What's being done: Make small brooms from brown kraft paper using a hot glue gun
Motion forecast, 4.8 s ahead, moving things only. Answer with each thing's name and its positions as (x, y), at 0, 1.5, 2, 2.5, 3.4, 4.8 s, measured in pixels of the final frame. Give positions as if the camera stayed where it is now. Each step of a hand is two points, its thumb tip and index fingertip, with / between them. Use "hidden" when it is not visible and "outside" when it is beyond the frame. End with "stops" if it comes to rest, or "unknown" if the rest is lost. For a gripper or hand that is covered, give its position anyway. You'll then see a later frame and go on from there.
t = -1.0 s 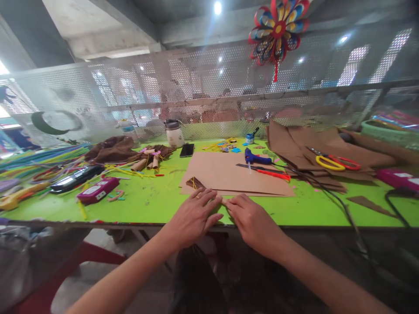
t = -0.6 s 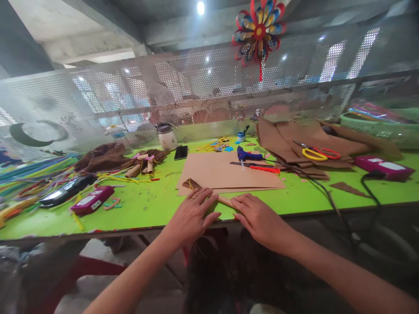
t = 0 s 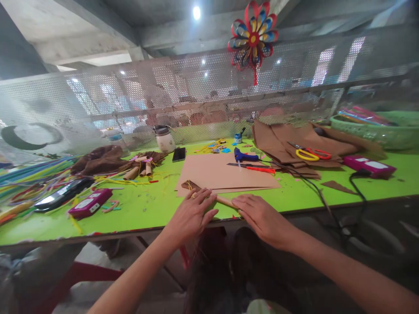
small kraft paper broom with yellow string: (210, 195) (209, 195) (210, 195) (211, 195) (210, 194) (220, 168)
left hand: (217, 211)/(219, 196) (217, 214)/(217, 195) (218, 214)/(217, 194) (218, 213)/(218, 196) (221, 215)/(219, 196) (185, 181)/(190, 182)
right hand: (242, 211)/(230, 203) (264, 242)/(239, 224) unknown

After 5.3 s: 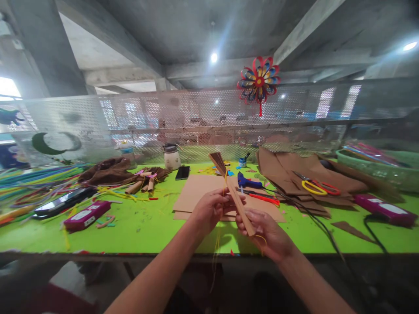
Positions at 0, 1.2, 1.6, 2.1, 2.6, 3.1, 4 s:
small kraft paper broom with yellow string: (232, 191) (237, 203) (236, 202) (243, 202) (247, 200) (239, 211) (206, 175)
left hand: (231, 202)/(238, 194) (245, 201)/(246, 206) (246, 202)/(245, 207) (230, 201)/(240, 198) (249, 215)/(259, 209) (246, 222)/(247, 225) (212, 174)/(211, 174)
right hand: (245, 215)/(237, 215) (242, 217)/(236, 219) (239, 218)/(236, 233) (249, 216)/(242, 227) (258, 223)/(253, 241) (250, 233)/(245, 255) (230, 225)/(222, 228)

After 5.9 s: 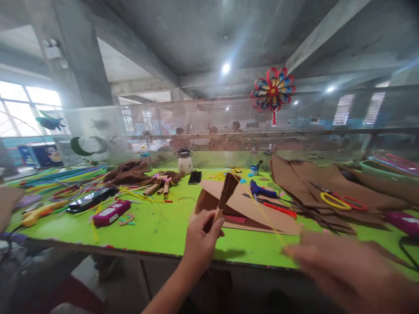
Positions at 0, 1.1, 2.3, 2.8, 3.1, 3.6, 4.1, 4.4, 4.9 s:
small kraft paper broom with yellow string: (219, 212) (231, 220) (213, 206) (209, 210) (208, 213) (215, 213) (212, 214) (210, 214) (206, 212)
left hand: (224, 220)/(225, 219) (236, 228)/(236, 225) (215, 216)/(211, 206) (212, 213)/(207, 207) (214, 212)/(212, 207) (221, 216)/(220, 209) (218, 215)/(217, 209) (215, 215)/(214, 209) (210, 210)/(212, 206)

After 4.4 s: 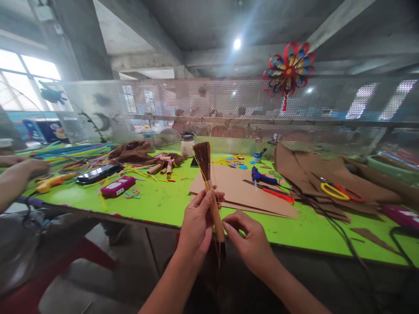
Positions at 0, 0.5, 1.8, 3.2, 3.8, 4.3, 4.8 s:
small kraft paper broom with yellow string: (211, 192) (207, 190) (206, 186) (212, 191) (224, 187) (232, 189) (241, 181)
left hand: (216, 192)/(215, 188) (211, 188)/(213, 185) (213, 187)/(212, 182) (218, 194)/(217, 185) (224, 191)/(234, 196) (225, 204)/(229, 208) (235, 250)/(236, 265)
right hand: (225, 225)/(222, 228) (223, 230)/(218, 217) (230, 224)/(225, 224) (219, 233)/(218, 245) (227, 229)/(225, 247) (233, 222)/(224, 229) (240, 213)/(229, 221)

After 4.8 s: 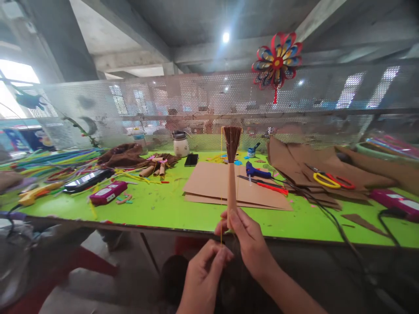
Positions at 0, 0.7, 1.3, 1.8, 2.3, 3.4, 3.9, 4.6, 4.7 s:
small kraft paper broom with yellow string: (232, 179) (227, 179) (211, 175) (210, 180) (203, 182) (206, 190) (214, 192) stops
left hand: (228, 249)/(231, 264) (211, 254)/(211, 263) (227, 180)/(223, 181) (225, 188)/(226, 191) (213, 185)/(214, 184) (211, 191)/(215, 191) (222, 195)/(223, 198) (225, 195)/(224, 199) (226, 196)/(224, 199)
right hand: (231, 212)/(222, 221) (230, 218)/(223, 228) (220, 212)/(215, 207) (222, 213)/(218, 210) (234, 232)/(225, 219) (242, 249)/(237, 257) (253, 261)/(247, 263) (236, 229)/(227, 217) (237, 228)/(228, 218)

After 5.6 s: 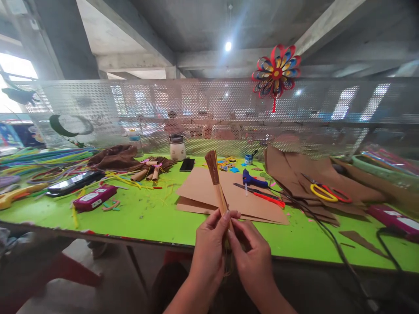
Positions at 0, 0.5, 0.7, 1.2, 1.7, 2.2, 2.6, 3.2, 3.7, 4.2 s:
small kraft paper broom with yellow string: (220, 194) (215, 189) (217, 180) (216, 175) (209, 171) (211, 175) (214, 178) stops
blue hot glue gun: (251, 180) (251, 180) (251, 180) (248, 179) (252, 170) (239, 169) (238, 173) (238, 174) (238, 175) (238, 178)
left hand: (232, 212)/(233, 210) (220, 194)/(222, 194) (219, 189)/(219, 190) (218, 186)/(220, 184) (214, 179)/(215, 177) (215, 183)/(216, 182) (217, 185)/(218, 185) stops
right hand: (229, 230)/(226, 221) (251, 191)/(249, 193) (258, 181)/(254, 180) (255, 185)/(252, 182) (253, 177)/(254, 172) (243, 173)/(243, 186) (241, 179)/(244, 191) (241, 180)/(245, 192) (241, 182)/(247, 195) (240, 185)/(246, 197)

